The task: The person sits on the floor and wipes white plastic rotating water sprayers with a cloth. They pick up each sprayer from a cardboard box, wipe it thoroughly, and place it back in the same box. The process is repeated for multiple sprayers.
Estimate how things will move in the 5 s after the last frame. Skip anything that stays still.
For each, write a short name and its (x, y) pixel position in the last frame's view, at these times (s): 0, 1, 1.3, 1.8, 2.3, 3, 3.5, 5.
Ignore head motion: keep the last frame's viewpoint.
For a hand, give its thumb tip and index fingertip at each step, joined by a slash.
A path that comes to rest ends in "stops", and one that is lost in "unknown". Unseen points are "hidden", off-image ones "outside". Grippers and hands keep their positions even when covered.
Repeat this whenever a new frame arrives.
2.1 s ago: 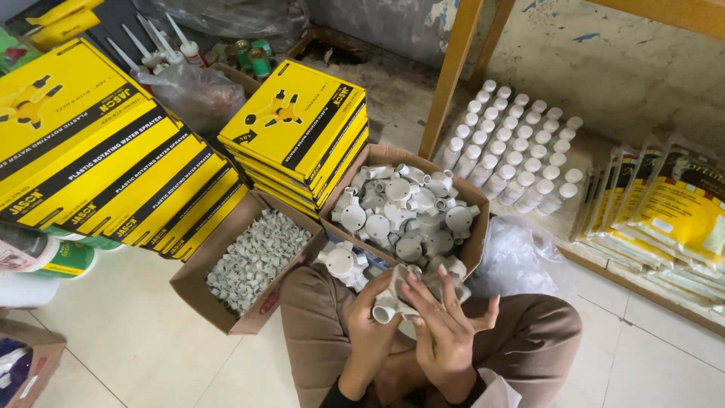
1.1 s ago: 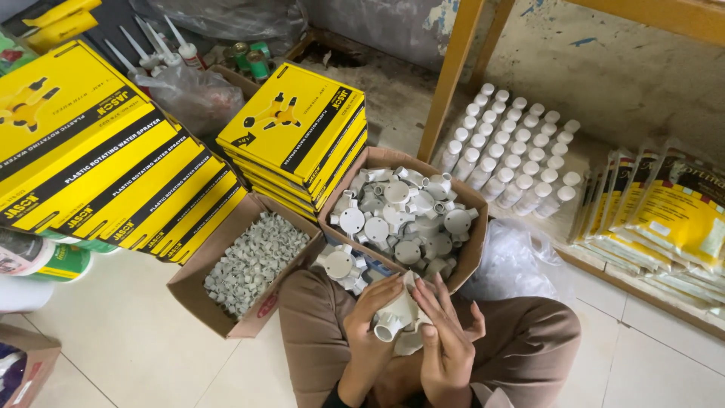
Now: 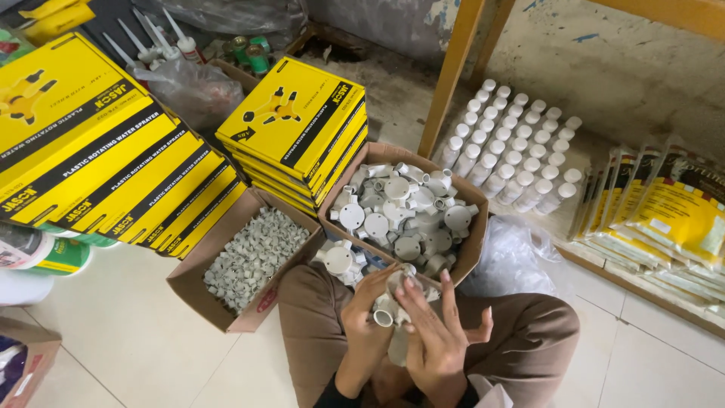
white plastic three-way sprayer: (393, 304) (390, 294) (395, 307) (375, 284) (382, 286) (405, 297) (412, 308) (392, 292)
beige wiping cloth: (406, 329) (423, 306) (421, 339) (424, 321) (413, 322) (423, 326) (407, 345) (409, 325)
left hand: (404, 299)/(397, 278) (393, 303)/(389, 280) (404, 319)/(400, 292) (377, 297)/(362, 270) (380, 284)/(397, 271) (411, 307)/(400, 279) (403, 309)/(386, 275) (367, 293)/(369, 264)
right hand: (414, 320)/(400, 287) (429, 304)/(425, 283) (435, 295)/(425, 315) (458, 292)/(436, 293) (413, 306)/(421, 296) (443, 317)/(430, 310) (450, 320)/(440, 312) (430, 308)/(416, 326)

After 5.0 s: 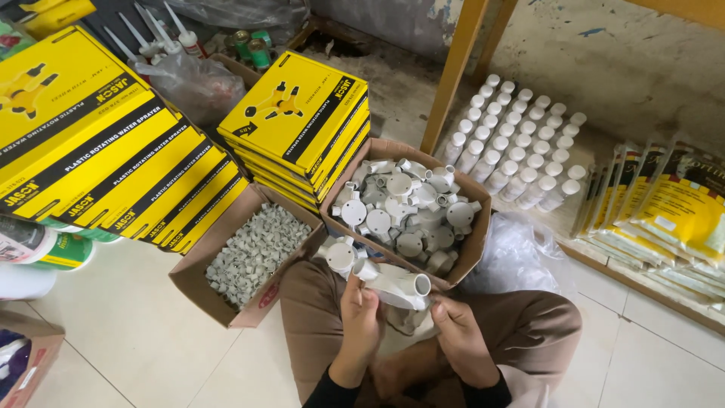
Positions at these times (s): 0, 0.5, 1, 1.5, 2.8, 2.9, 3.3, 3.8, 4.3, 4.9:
white plastic three-way sprayer: (395, 287) (398, 289) (384, 291) (398, 292) (401, 288) (404, 292) (410, 300) (397, 290) (406, 286) (410, 296)
beige wiping cloth: (412, 320) (438, 306) (426, 306) (419, 320) (408, 325) (412, 322) (433, 312) (445, 312) (423, 312) (428, 305)
left hand: (371, 288)/(372, 259) (375, 289)/(381, 272) (367, 272)/(380, 292) (399, 293)/(394, 266) (409, 299)/(399, 264) (411, 302)/(408, 276) (423, 310)/(415, 290) (387, 287)/(376, 261) (388, 289)/(392, 275) (400, 300)/(404, 289)
right hand: (434, 302)/(420, 321) (476, 292)/(460, 281) (406, 297)/(412, 278) (433, 297)/(432, 300) (439, 304)/(430, 294) (439, 304)/(426, 293) (451, 279)/(441, 287) (480, 282)/(462, 268) (421, 291)/(426, 286) (418, 290)/(423, 284)

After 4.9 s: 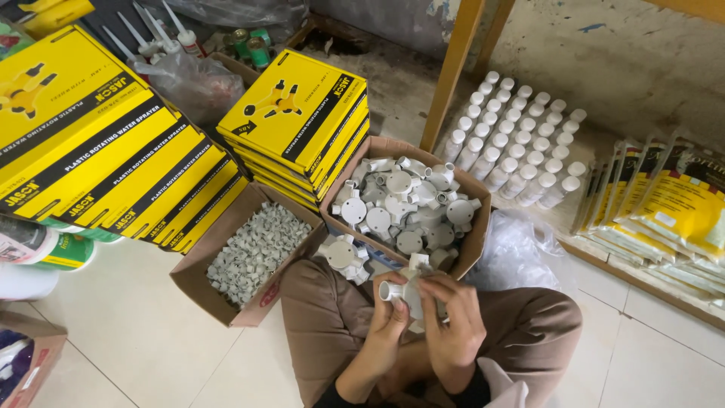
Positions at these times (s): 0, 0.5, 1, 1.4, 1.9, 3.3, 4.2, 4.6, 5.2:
white plastic three-way sprayer: (410, 295) (381, 281) (390, 292) (396, 306) (397, 301) (391, 304) (412, 292) (426, 304) (392, 274)
beige wiping cloth: (428, 304) (419, 324) (422, 314) (418, 353) (426, 327) (424, 305) (429, 322) (453, 317) (440, 326)
left hand: (401, 299)/(405, 287) (388, 278)/(389, 256) (398, 290)/(388, 268) (404, 304)/(390, 282) (407, 303)/(382, 288) (365, 296)/(395, 263) (424, 309)/(410, 276) (436, 315)/(436, 293) (396, 287)/(382, 267)
right hand: (419, 288)/(423, 282) (443, 302)/(444, 295) (426, 298)/(424, 289) (441, 294)/(436, 300) (443, 297)/(433, 293) (411, 304)/(411, 292) (435, 302)/(436, 290) (451, 301)/(450, 293) (459, 306)/(452, 298)

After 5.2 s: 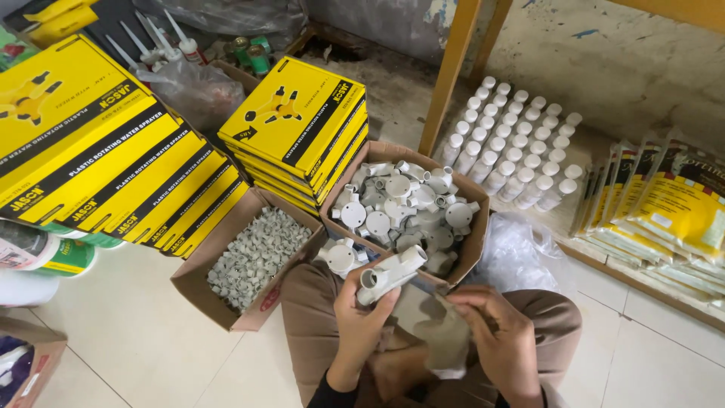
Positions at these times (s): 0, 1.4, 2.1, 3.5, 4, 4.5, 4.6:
white plastic three-way sprayer: (391, 275) (385, 280) (391, 292) (379, 278) stops
beige wiping cloth: (438, 326) (408, 336) (409, 353) (398, 356) (396, 347) (393, 346) (386, 336)
left hand: (395, 288)/(381, 268) (372, 282)/(392, 270) (397, 312)/(398, 306) outside unknown
right hand: (458, 306)/(450, 298) (408, 321)/(402, 325) (397, 309)/(402, 323) (405, 343)/(411, 335) (406, 339)/(413, 334) (404, 337)/(409, 339) (403, 341)/(403, 337)

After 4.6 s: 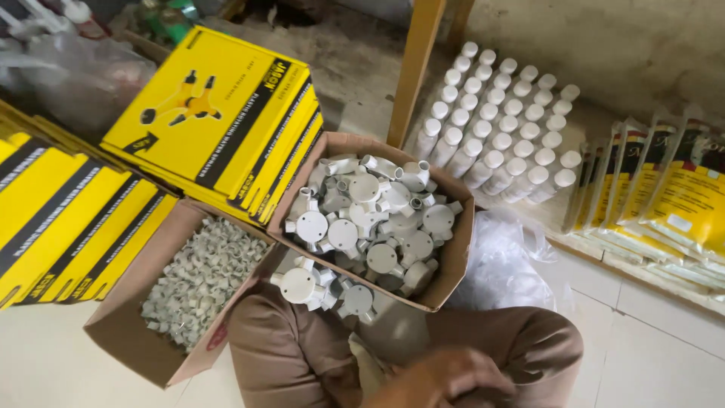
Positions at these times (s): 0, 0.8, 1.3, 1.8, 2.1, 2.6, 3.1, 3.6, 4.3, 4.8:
beige wiping cloth: (369, 366) (385, 397) (424, 382) (393, 406) outside outside outside outside outside outside
white plastic three-way sprayer: (418, 277) (429, 274) (357, 360) (384, 406) (380, 391) (386, 396) outside outside outside outside
left hand: (484, 378)/(492, 358) (432, 286)/(410, 269) (337, 355)/(365, 321) outside/(373, 333) (335, 392)/(361, 321) (338, 403)/(350, 324) outside/(348, 335) outside/(345, 343) outside/(349, 340) outside/(355, 333)
right hand: (388, 374)/(390, 363) (387, 396)/(376, 379) outside outside/(396, 401) outside outside outside outside outside outside

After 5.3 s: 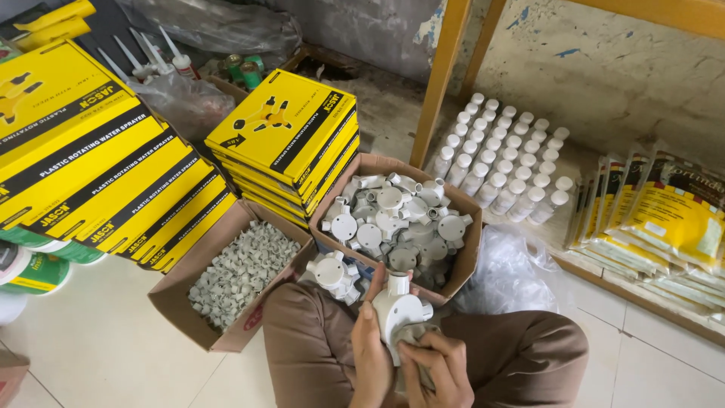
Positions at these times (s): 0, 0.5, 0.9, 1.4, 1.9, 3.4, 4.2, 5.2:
beige wiping cloth: (413, 342) (425, 338) (410, 331) (418, 329) (409, 361) (437, 329) (442, 331) (442, 333)
white plastic three-way sprayer: (401, 316) (396, 324) (402, 315) (387, 322) (382, 313) (400, 329) (409, 337) (411, 331)
left hand: (365, 306)/(380, 268) (365, 318)/(380, 280) (369, 311)/(387, 275) (355, 332)/(374, 276) (363, 308)/(369, 281) (415, 338)/(414, 310) (426, 342)/(421, 316) (429, 335)/(429, 324)
right hand: (399, 346)/(401, 346) (419, 321)/(420, 314) (397, 343)/(398, 339) (416, 323)/(414, 316) (419, 348)/(416, 342) (424, 336)/(420, 328) (429, 344)/(427, 336) (439, 337)/(440, 330)

